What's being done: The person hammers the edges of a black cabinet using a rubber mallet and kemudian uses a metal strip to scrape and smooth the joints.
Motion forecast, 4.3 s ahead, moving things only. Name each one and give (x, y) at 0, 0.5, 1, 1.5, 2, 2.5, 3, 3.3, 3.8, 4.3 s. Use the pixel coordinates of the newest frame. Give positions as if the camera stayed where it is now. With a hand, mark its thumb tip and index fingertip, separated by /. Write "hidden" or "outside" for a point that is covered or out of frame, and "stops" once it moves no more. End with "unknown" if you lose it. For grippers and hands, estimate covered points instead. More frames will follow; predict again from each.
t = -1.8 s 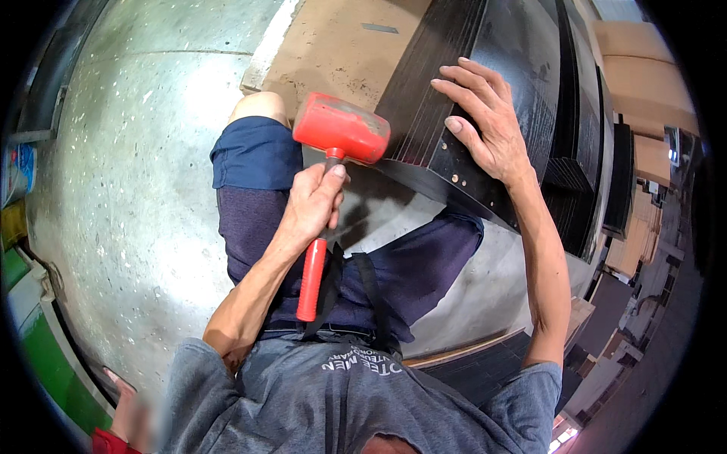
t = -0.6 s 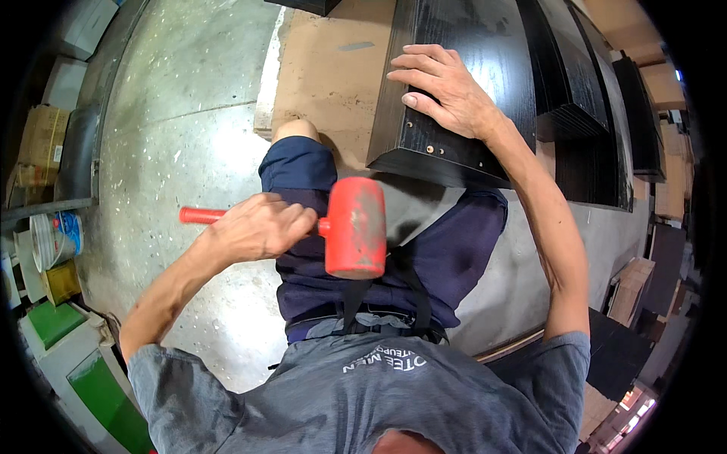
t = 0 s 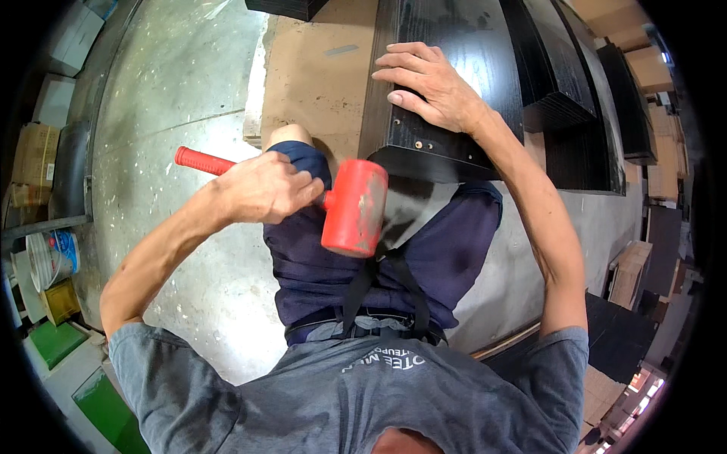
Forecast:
red rubber mallet: (325, 200) (329, 191) (297, 111) (340, 84) hidden hidden hidden (333, 104) stops
left hand: (299, 198)/(304, 188) (302, 193)/(307, 177) (289, 133)/(285, 125) (332, 114)/(335, 95) (363, 149)/(347, 149) (358, 147)/(335, 153) (348, 157)/(335, 145) (374, 156)/(363, 140) (347, 166)/(344, 156) (294, 128)/(294, 120)
right hand: (394, 96)/(384, 77) (392, 99)/(384, 79) (514, 111)/(517, 86) (485, 187)/(492, 176) (491, 182)/(502, 169) (488, 178)/(492, 174) (468, 197)/(477, 183) (466, 196)/(476, 182) (444, 190)/(463, 171) (477, 197)/(500, 178)

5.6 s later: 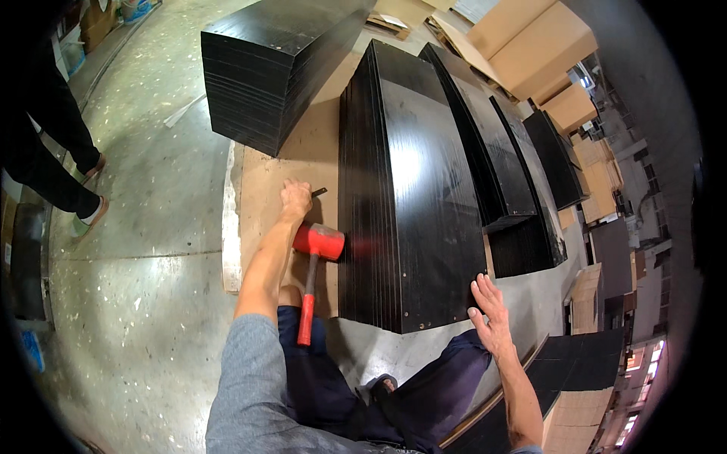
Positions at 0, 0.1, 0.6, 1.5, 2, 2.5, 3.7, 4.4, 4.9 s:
thin metal strip: (315, 194) (312, 192) (294, 161) (482, 335) (498, 330) (505, 323) (500, 324) (487, 319) (483, 318)
left hand: (301, 197)/(301, 192) (301, 199)/(301, 193) (277, 175)/(280, 174) (457, 342)/(449, 342) (462, 327)/(452, 337) (469, 318)/(463, 332) (457, 316)/(451, 330) (450, 315)/(444, 327) (445, 311)/(437, 322)
right hand: (470, 310)/(474, 283) (472, 311)/(475, 284) (471, 307)/(469, 284) (464, 334)/(455, 323) (474, 312)/(462, 324) (489, 296)/(476, 312) (480, 302)/(467, 317) (473, 297)/(457, 314) (471, 298)/(451, 312)

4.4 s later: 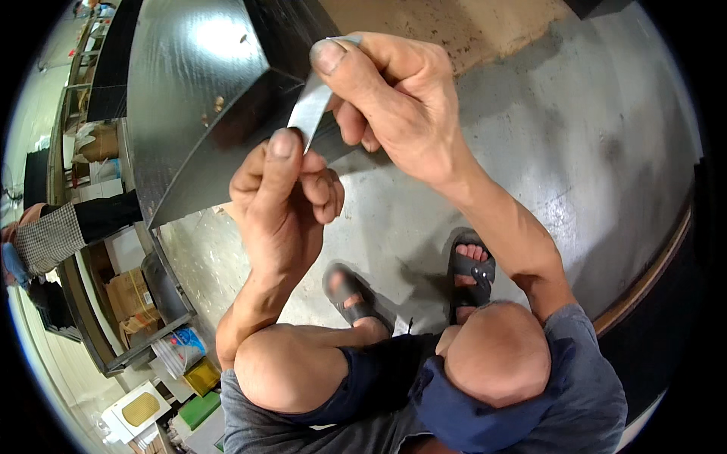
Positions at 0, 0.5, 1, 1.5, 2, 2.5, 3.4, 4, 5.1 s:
thin metal strip: (310, 107) (329, 101) (347, 108) (363, 114) (382, 138) (386, 146) (334, 117) (289, 107) (355, 124)
left hand: (277, 142)/(313, 170) (295, 130)/(325, 159) (325, 132)/(348, 149) (345, 139)/(361, 151) (359, 149)/(370, 164) (368, 156)/(373, 169) (284, 156)/(321, 179) (242, 143)/(281, 173) (319, 144)/(345, 163)
right hand: (329, 52)/(354, 117) (349, 54)/(362, 115) (363, 72)/(372, 118) (387, 87)/(390, 124) (400, 116)/(398, 146) (404, 127)/(402, 156) (374, 65)/(367, 122) (324, 38)/(321, 108) (377, 80)/(373, 127)

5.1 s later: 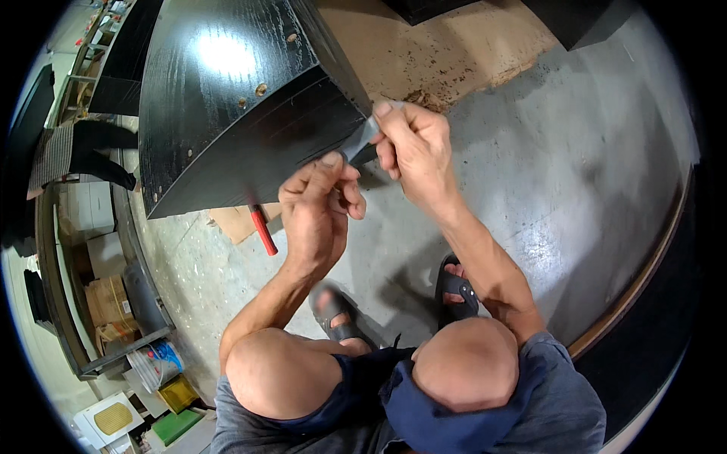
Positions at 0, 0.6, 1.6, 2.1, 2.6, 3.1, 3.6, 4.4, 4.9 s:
thin metal strip: (359, 138) (349, 129) (390, 169) (389, 183) (382, 126) (328, 102) (334, 99) (342, 124) (344, 123)
left hand: (325, 155)/(347, 174) (311, 154)/(341, 177) (371, 178)/(377, 192) (375, 193)/(381, 210) (379, 157)/(400, 183) (325, 145)/(368, 192) (331, 133)/(371, 181) (339, 163)/(370, 191) (343, 153)/(368, 187)
right hand: (381, 99)/(374, 142) (373, 91)/(375, 143) (403, 153)/(398, 174) (397, 169)/(397, 188) (386, 78)/(393, 122) (317, 40)/(342, 98) (330, 34)/(350, 96) (341, 71)/(367, 120) (342, 78)/(366, 124)

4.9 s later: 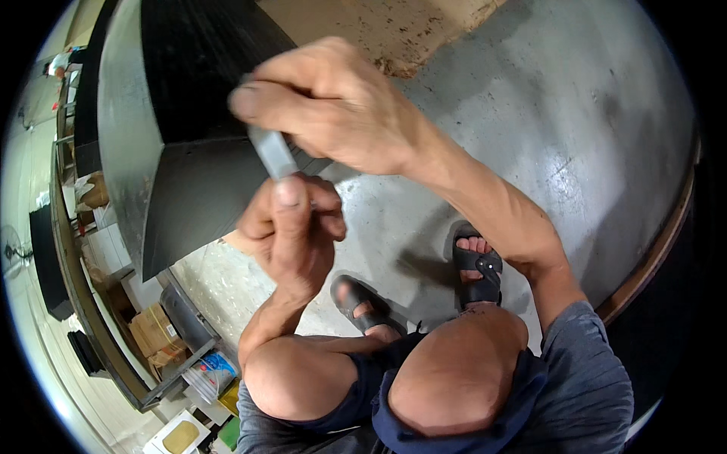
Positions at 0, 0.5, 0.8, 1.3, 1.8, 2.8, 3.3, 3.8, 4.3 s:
thin metal strip: (273, 150) (309, 141) (375, 141) (352, 136) (346, 180) (357, 186) (372, 166) (365, 151) (377, 157)
left hand: (280, 186)/(327, 208) (317, 171)/(346, 187) (377, 161)/(391, 177) (354, 159)/(374, 177) (347, 192)/(360, 210) (360, 200)/(369, 219) (368, 183)/(378, 200) (358, 167)/(366, 182) (370, 170)/(382, 184)
right hand: (249, 100)/(302, 138) (292, 108)/(328, 124) (369, 121)/(379, 147) (346, 108)/(364, 133) (371, 153)/(365, 114) (362, 137)/(353, 111) (377, 139)/(388, 166) (375, 127)/(383, 153) (375, 132)/(388, 155)

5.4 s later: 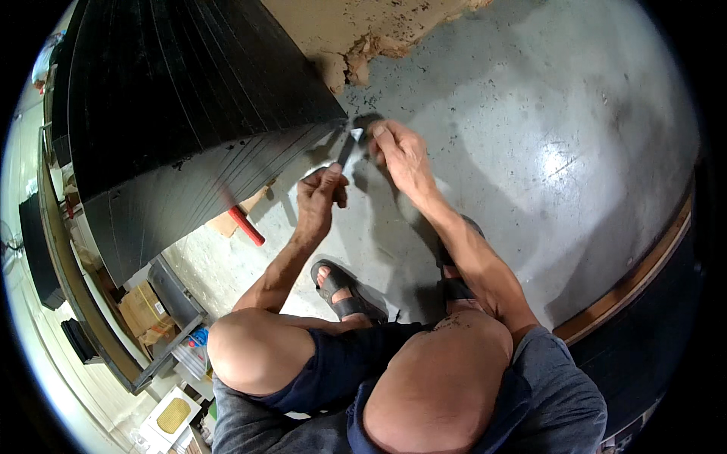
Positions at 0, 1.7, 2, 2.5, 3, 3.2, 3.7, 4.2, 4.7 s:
thin metal strip: (345, 151) (339, 185) (261, 210) (134, 214) (140, 197) (228, 174) (166, 189) (224, 183) (253, 171)
left hand: (336, 167)/(344, 186) (328, 199)/(335, 219) (238, 240)/(268, 254) (129, 235)/(170, 255) (132, 226)/(172, 245) (208, 202)/(246, 218) (192, 255)/(245, 283) (242, 233)/(297, 254) (246, 207)/(286, 235)
right hand: (377, 132)/(375, 133) (261, 80)/(255, 70) (272, 162)/(292, 175) (83, 163)/(170, 186) (98, 134)/(180, 167) (222, 95)/(262, 148) (119, 81)/(186, 130) (176, 93)/(237, 143) (231, 97)/(283, 145)

